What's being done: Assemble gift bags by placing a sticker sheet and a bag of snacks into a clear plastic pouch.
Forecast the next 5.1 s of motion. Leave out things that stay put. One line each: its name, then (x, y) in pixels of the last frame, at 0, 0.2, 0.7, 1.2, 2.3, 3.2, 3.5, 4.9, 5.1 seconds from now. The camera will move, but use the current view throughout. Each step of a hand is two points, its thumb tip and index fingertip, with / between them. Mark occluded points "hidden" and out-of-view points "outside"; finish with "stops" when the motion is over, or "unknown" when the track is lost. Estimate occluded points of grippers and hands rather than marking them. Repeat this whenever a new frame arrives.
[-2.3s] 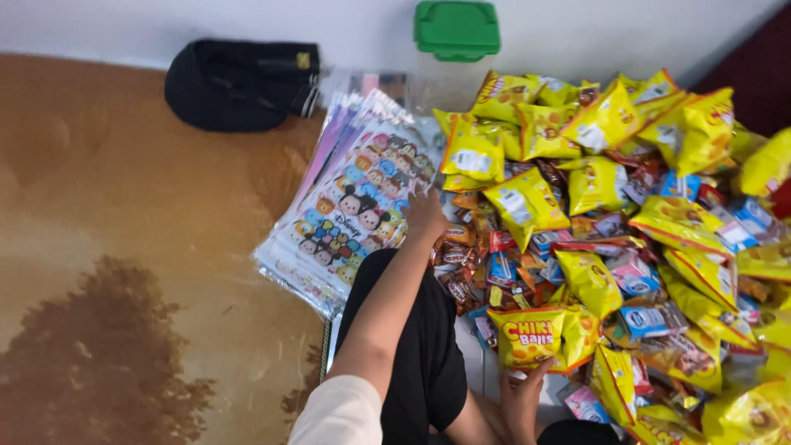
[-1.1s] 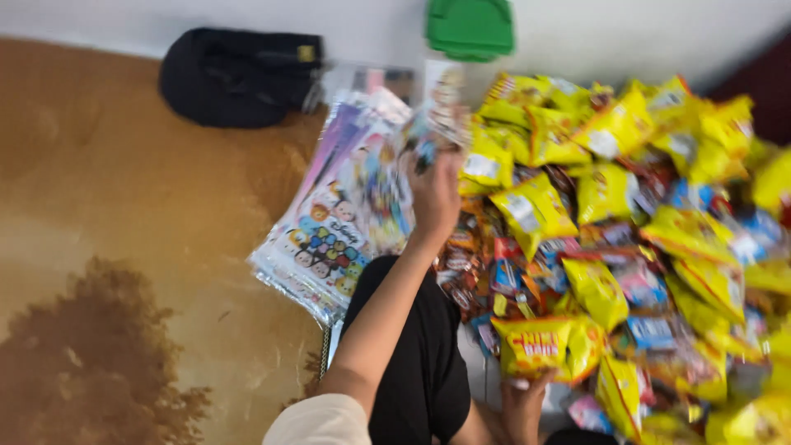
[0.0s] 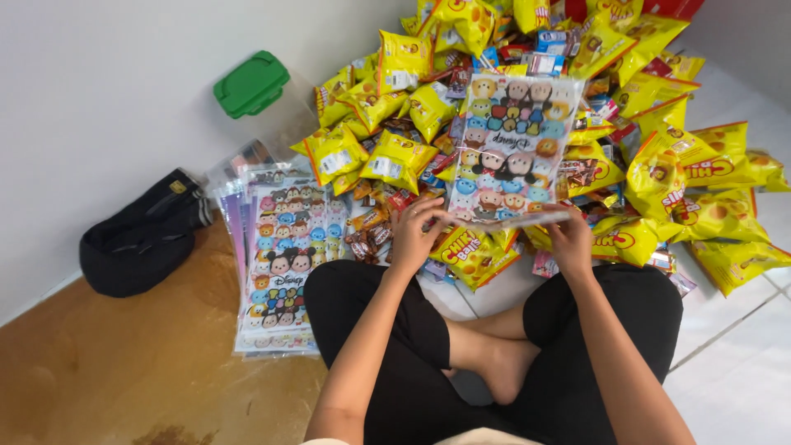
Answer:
Disney Tsum Tsum plastic pouch: (509, 151) (507, 151) (509, 198) (496, 194) (467, 194) (459, 194) (431, 123) (426, 133) (428, 140)
left hand: (449, 219)/(449, 216) (439, 217)/(436, 219) (438, 233)/(430, 234) (437, 215)/(432, 217) (448, 262)/(444, 250) (388, 266)/(395, 252) (405, 236)/(424, 221) (423, 221)/(433, 186) (427, 225)/(433, 188)
right hand: (542, 219)/(543, 212) (540, 214)/(551, 216) (545, 240)/(558, 229) (516, 228)/(541, 229) (493, 248)/(508, 240) (494, 236)/(491, 252) (493, 205)/(491, 207) (472, 222)/(480, 196) (463, 233)/(456, 206)

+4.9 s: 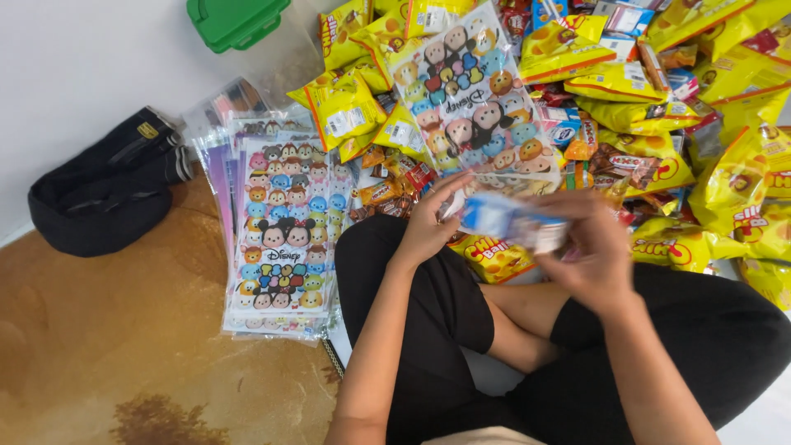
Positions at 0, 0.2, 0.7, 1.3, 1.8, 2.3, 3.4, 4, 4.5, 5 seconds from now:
Disney Tsum Tsum plastic pouch: (473, 105) (475, 115) (435, 132) (440, 130) (462, 149) (430, 166) (426, 169) (424, 165) (468, 144) (457, 161)
small blue milk carton: (513, 222) (495, 220) (477, 208) (471, 205) (464, 213) hidden hidden hidden (479, 223) (476, 218)
left hand: (456, 218)/(475, 178) (460, 223)/(475, 181) (457, 220)/(471, 177) (443, 209)/(462, 178) (425, 209)/(452, 180) (441, 219)/(451, 213) (454, 224)/(458, 220) (475, 255)/(458, 233) (459, 213)/(461, 213) (485, 272)/(475, 248)
right hand: (531, 243)/(550, 213) (506, 243)/(505, 211) (493, 208)/(481, 197) (515, 184)/(510, 182) (549, 195)/(511, 173) (514, 208)/(489, 197) (453, 237)/(459, 232) (488, 220)/(477, 194) (547, 211)/(527, 175) (536, 191)/(518, 154)

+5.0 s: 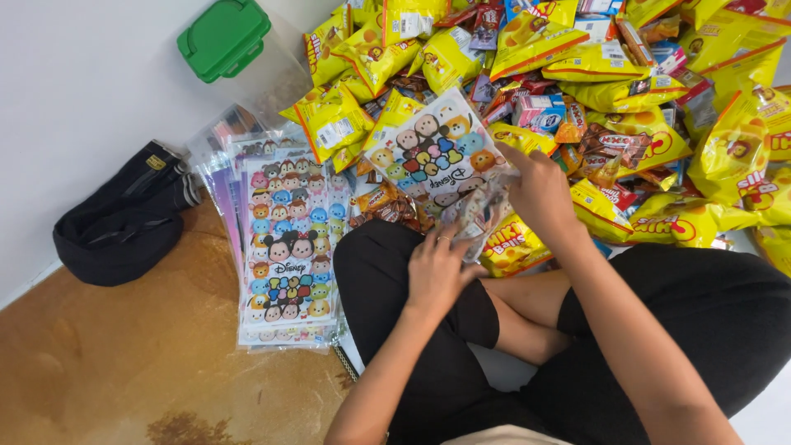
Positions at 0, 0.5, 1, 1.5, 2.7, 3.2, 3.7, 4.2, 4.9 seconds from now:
Disney Tsum Tsum plastic pouch: (441, 161) (441, 155) (441, 155) (435, 158) (426, 156) (430, 158) (429, 154) (419, 155) (421, 154)
small orange snack packet: (567, 158) (567, 158) (573, 149) (579, 140) (466, 191) hidden hidden hidden hidden
gold-brown snack bar: hidden hidden hidden hidden hidden hidden (515, 78) (479, 163) (473, 185)
left hand: (481, 267)/(468, 244) (452, 214)/(452, 213) (450, 215)/(453, 214) (449, 216)/(452, 213) (445, 214)/(449, 214) stops
right hand: (523, 181)/(501, 147) (579, 144)/(591, 144) (564, 163)/(593, 158) (596, 152)/(604, 143) (480, 191)/(481, 183) (520, 101)/(500, 81) (521, 80)/(520, 65) (478, 171)/(474, 160) (502, 108)/(487, 104)

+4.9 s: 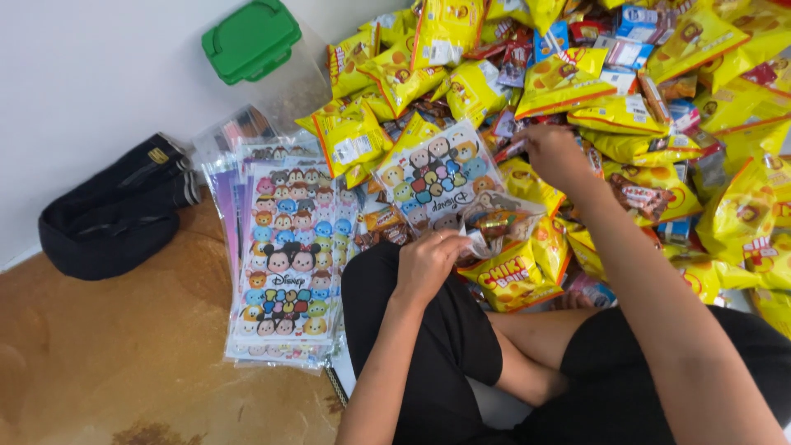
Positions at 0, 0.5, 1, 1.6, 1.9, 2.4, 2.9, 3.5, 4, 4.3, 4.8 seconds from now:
Disney Tsum Tsum plastic pouch: (445, 185) (450, 187) (442, 190) (443, 187) (447, 185) (445, 187) (439, 186) (430, 190) stops
thin red snack stick: (509, 150) (509, 151) (500, 182) (483, 213) hidden hidden hidden hidden hidden hidden hidden
yellow Chiki Balls bag: (531, 185) (531, 185) (531, 185) (531, 185) (531, 185) (526, 180) (564, 152) (517, 171) (528, 192) (510, 203) (506, 200)
right hand: (526, 148)/(512, 143) (525, 153)/(523, 145) (513, 177)/(512, 158) (496, 229)/(492, 216) (510, 191)/(511, 173) (514, 206)/(516, 168) (562, 182)/(586, 157) (504, 198)/(508, 155) (533, 209)/(527, 171) (516, 218)/(518, 184) (529, 195)/(532, 190)

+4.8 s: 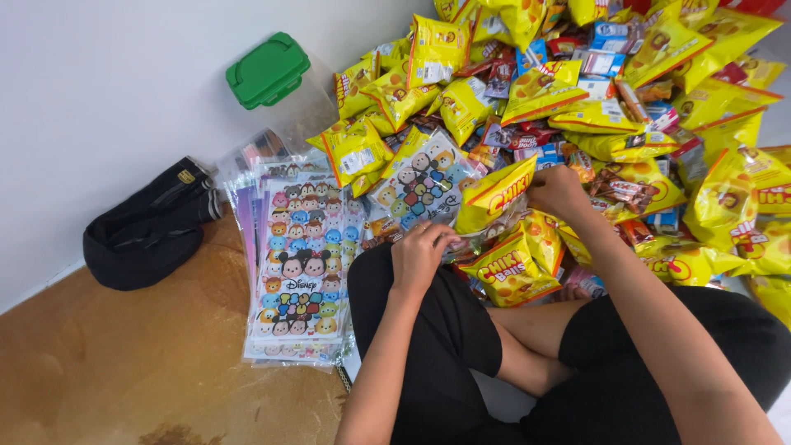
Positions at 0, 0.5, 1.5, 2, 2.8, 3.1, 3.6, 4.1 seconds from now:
Disney Tsum Tsum plastic pouch: (426, 188) (511, 179) (511, 195) (530, 189) (530, 197) (536, 201) (547, 189) (533, 164)
yellow Chiki Balls bag: (497, 197) (558, 138) hidden hidden hidden hidden hidden (638, 153)
small dark snack packet: hidden hidden hidden (629, 149) (539, 133) hidden hidden hidden
left hand: (457, 237)/(451, 236) (462, 178)/(464, 186) (454, 158)/(451, 165) (476, 179)/(468, 180) (475, 187)/(474, 188) (471, 196)/(470, 197) (476, 200)/(480, 182) (473, 187)/(481, 172)
right hand: (522, 194)/(525, 190) (596, 133)/(600, 120) (633, 105)/(602, 90) (616, 157)/(633, 139) (590, 141)/(582, 96) (645, 168)/(657, 134) (562, 242)/(558, 230) (555, 292)/(538, 260)

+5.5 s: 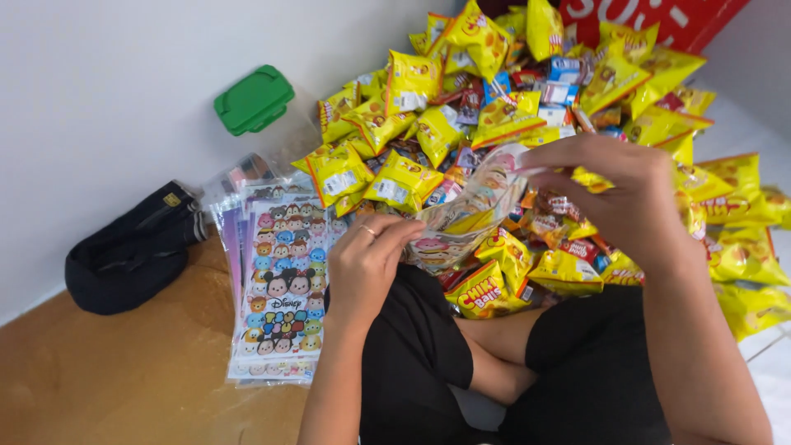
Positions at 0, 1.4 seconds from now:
Disney Tsum Tsum plastic pouch: (467, 213) (618, 98)
left hand: (414, 229)/(420, 222) (599, 252)/(578, 197)
right hand: (532, 178)/(527, 162) (737, 151)/(765, 168)

